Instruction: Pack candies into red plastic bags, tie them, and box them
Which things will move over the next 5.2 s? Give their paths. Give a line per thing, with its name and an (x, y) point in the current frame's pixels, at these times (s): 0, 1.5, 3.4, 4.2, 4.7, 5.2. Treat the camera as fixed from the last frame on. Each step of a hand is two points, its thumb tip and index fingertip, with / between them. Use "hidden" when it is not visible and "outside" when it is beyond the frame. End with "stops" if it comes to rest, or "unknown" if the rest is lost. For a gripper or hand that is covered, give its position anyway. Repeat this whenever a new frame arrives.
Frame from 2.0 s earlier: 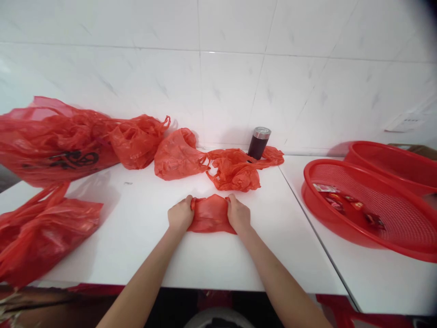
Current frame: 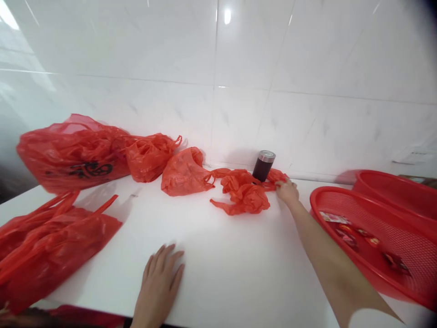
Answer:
red plastic bag: (274, 179) (241, 253) (249, 280) (241, 267) (254, 289) (247, 283)
handful of red and pink candy packets: (340, 226) (340, 226) (340, 226) (348, 236) (352, 240) hidden
left hand: (180, 267)/(182, 253) (191, 235)/(198, 241) (208, 259)/(200, 231) (209, 260)/(185, 234) (213, 265)/(194, 236) (215, 261)/(192, 234)
right hand: (279, 185)/(277, 183) (265, 246)/(259, 243) (341, 254)/(332, 231) unknown

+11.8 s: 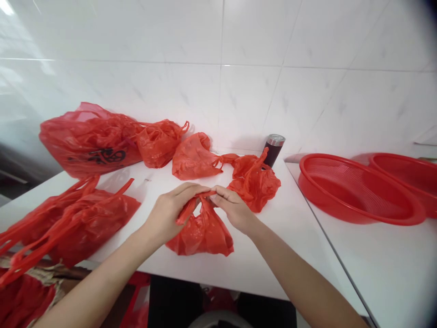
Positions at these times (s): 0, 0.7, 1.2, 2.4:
red plastic bag: (201, 232) (203, 233) (207, 224) (207, 229)
left hand: (197, 204)/(211, 193) (190, 218)/(193, 222) (184, 211)/(192, 206) (192, 202)/(195, 194)
right hand: (209, 197)/(208, 205) (213, 221)/(218, 221) (224, 211)/(226, 211) (224, 219)/(237, 218)

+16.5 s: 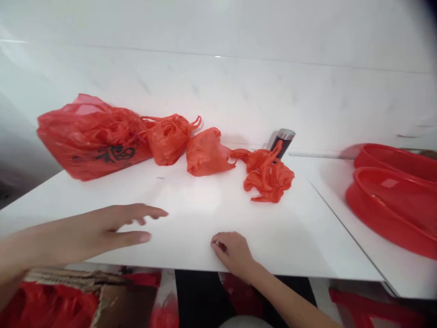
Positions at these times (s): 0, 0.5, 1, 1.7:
red plastic bag: (270, 179) (270, 179) (269, 179) (288, 180)
right hand: (216, 246)/(212, 247) (296, 200)/(292, 200) (290, 179)/(289, 177) (327, 180)/(320, 180)

